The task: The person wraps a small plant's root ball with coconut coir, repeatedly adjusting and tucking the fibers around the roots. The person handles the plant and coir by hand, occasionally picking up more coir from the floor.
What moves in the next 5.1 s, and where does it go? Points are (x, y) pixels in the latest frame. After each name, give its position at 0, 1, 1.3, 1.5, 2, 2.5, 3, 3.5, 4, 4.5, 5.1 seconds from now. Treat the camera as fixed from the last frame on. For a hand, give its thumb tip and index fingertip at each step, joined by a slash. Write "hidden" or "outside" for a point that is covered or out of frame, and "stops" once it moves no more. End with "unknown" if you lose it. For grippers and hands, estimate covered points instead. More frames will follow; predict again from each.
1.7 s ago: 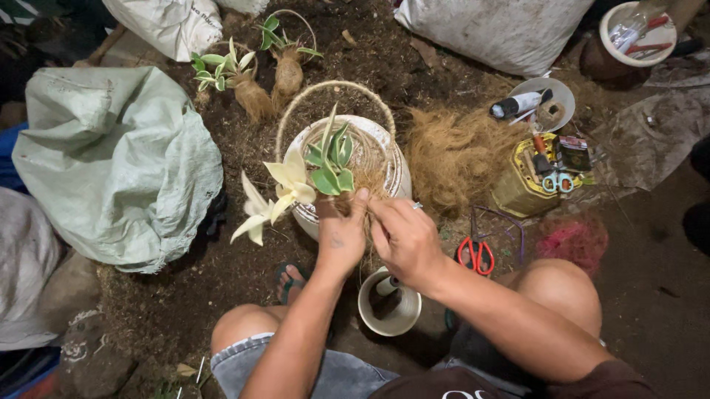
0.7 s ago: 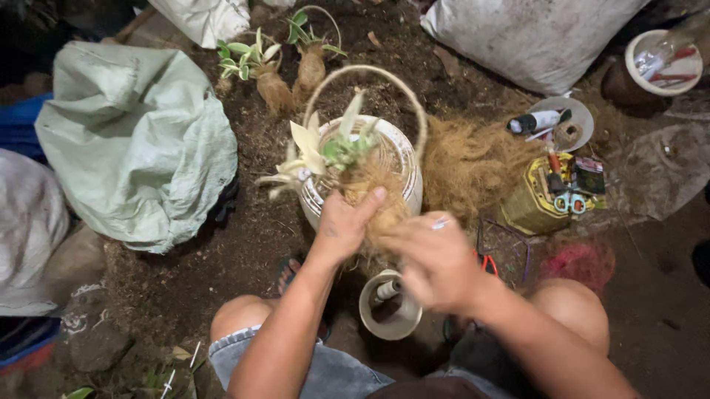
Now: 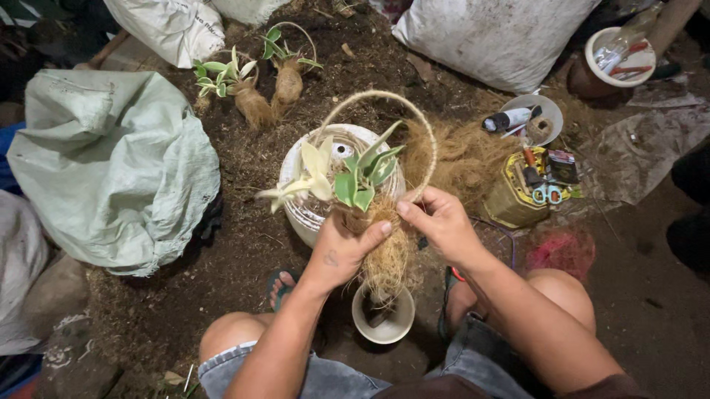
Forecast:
variegated plant with coir-wrapped root ball and twine hoop: (372, 211) (342, 199) (318, 200) (315, 199) (340, 202) (332, 194) (333, 198) (344, 201) (355, 193) (381, 239) (378, 303)
left hand: (388, 226)/(382, 203) (358, 212)/(341, 185) (328, 214)/(332, 189) (321, 218)/(334, 191) (355, 224)/(335, 185) (357, 194)/(341, 184) (347, 197)/(343, 185) (364, 212)/(350, 214) (369, 212)/(333, 187) (358, 268)/(351, 222) (337, 297)/(346, 281)
right hand: (403, 207)/(401, 208) (400, 190)/(370, 193) (388, 225)/(386, 233) (390, 210)/(383, 190) (404, 191)/(404, 199) (359, 251)/(353, 259) (352, 240)/(348, 244) (395, 197)/(393, 205) (378, 211)/(378, 217) (448, 243)/(426, 229) (492, 147)/(488, 142)

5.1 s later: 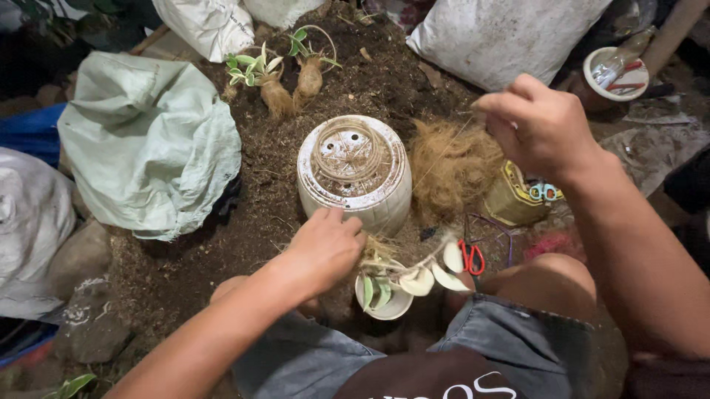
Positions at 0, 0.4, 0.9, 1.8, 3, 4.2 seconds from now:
variegated plant with coir-wrapped root ball and twine hoop: (383, 260) (399, 271) (332, 202) (389, 228) (262, 179) (260, 156)
left hand: (346, 252)/(355, 241) (371, 297)/(379, 231) (332, 228)/(337, 185) (354, 253)/(364, 216) (255, 207)/(256, 175) (283, 171)/(254, 162)
right hand: (488, 118)/(484, 112) (413, 169)/(411, 165) (418, 221)/(420, 219) (479, 188)/(455, 165) (503, 229)/(503, 222) (464, 216)/(455, 218)

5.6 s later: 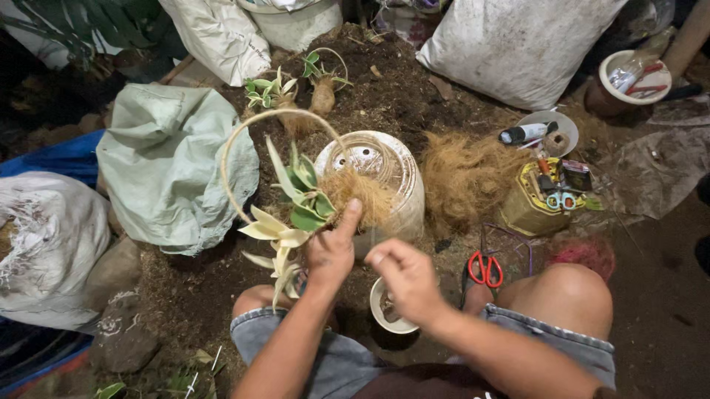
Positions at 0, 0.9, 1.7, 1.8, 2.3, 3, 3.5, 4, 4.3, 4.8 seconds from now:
variegated plant with coir-wrapped root ball and twine hoop: (335, 199) (347, 199) (355, 175) (351, 174) (361, 176) (362, 184) (348, 185) (319, 174) (311, 172) (315, 158)
left hand: (353, 204)/(348, 212) (369, 217)/(345, 206) (375, 197)/(367, 180) (374, 195)/(369, 179) (377, 197)/(363, 181) (380, 206)/(369, 188) (362, 215)/(360, 194) (338, 196)/(323, 178) (338, 187)/(323, 171) (340, 177)/(335, 164)
right hand: (377, 259)/(370, 264) (383, 226)/(380, 232) (375, 226)/(372, 207) (376, 229)/(371, 207) (376, 244)/(373, 208) (415, 210)/(422, 195) (444, 181)/(439, 165) (443, 188)/(447, 183) (421, 212)/(436, 194) (467, 166)/(475, 167)

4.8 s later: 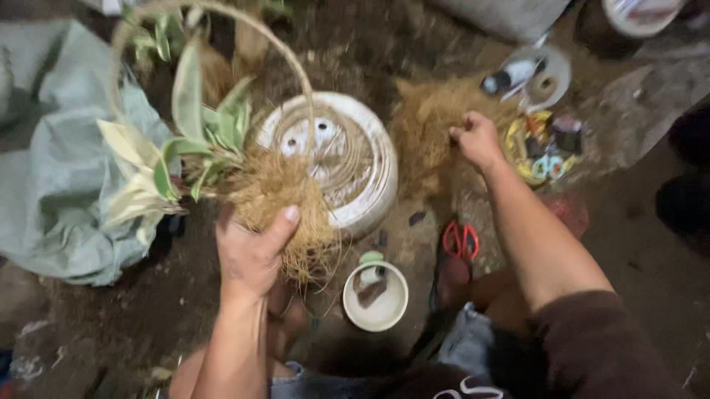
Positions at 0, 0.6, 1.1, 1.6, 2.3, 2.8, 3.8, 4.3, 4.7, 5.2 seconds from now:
variegated plant with coir-wrapped root ball and twine hoop: (250, 183) (375, 172) (410, 164) (405, 163) (396, 160) (422, 166) (366, 147) (345, 160) (404, 173) (406, 179)
loose clump of brown coconut coir: (444, 127) (447, 140) (489, 147) (482, 139) (510, 129) (500, 150) (514, 142) (506, 154) stops
left hand: (294, 212)/(283, 183) (383, 205)/(387, 166) (427, 190)/(409, 146) (419, 185)/(417, 154) (421, 181)/(388, 141) (429, 197)/(430, 155) (372, 185)/(387, 131) (354, 212)/(364, 140) (422, 220)/(410, 168) (427, 235)/(405, 175)
right hand: (451, 129)/(459, 129) (463, 139)/(467, 130) (455, 148)/(443, 134) (489, 109)/(491, 116) (620, 85)/(611, 87) (472, 129)/(470, 122) (433, 177)/(417, 171) (454, 149)/(470, 108) (418, 157)/(400, 148) (422, 162)/(411, 147)

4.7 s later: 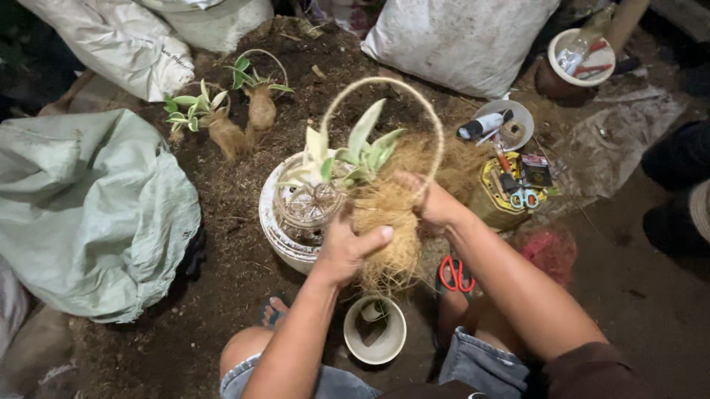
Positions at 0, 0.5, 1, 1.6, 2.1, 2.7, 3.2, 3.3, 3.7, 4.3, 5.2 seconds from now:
variegated plant with coir-wrapped root ball and twine hoop: (377, 199) (380, 205) (359, 204) (343, 208) (350, 211) (353, 210) (358, 207) stops
loose clump of brown coconut coir: (444, 166) (444, 166) (432, 188) (399, 210) (407, 204) stops
left hand: (387, 232)/(379, 194) (391, 244)/(374, 198) (374, 237)/(343, 198) (360, 235)/(324, 192) (360, 235)/(323, 196) (368, 241)/(334, 202) (368, 249)/(340, 201) (370, 249)/(339, 200) (370, 251)/(340, 199) (372, 252)/(340, 199) (369, 245)/(340, 213)
right hand: (390, 187)/(376, 181) (397, 192)/(388, 182) (472, 136)/(454, 131) (438, 177)/(422, 161) (389, 254)/(374, 249) (364, 211)/(365, 199) (362, 204)/(365, 194) (363, 205)/(362, 198) (367, 209)/(365, 196) (370, 214)/(360, 207) (361, 221)/(358, 193)

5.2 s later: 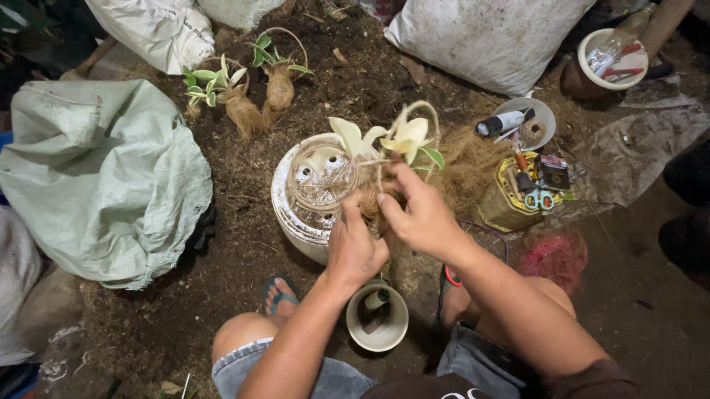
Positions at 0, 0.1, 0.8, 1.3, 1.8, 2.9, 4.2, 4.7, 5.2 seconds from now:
variegated plant with coir-wrapped root ball and twine hoop: (382, 186) (380, 185) (373, 180) (373, 178) (389, 182) (392, 189) (379, 193) (369, 196) (363, 189)
left hand: (386, 225)/(361, 190) (381, 227)/(368, 198) (379, 211)/(355, 190) (379, 210)/(346, 179) (351, 196)/(340, 176) (362, 201)/(362, 201) (370, 211)/(348, 187) (386, 222)/(384, 202) (375, 208)/(360, 182)
right hand: (382, 199)/(381, 171) (389, 200)/(380, 171) (382, 200)/(381, 179) (384, 206)/(374, 166) (382, 195)/(388, 170) (386, 199)/(388, 184) (387, 203)/(378, 176) (389, 203)/(374, 180) (426, 182)/(435, 150)

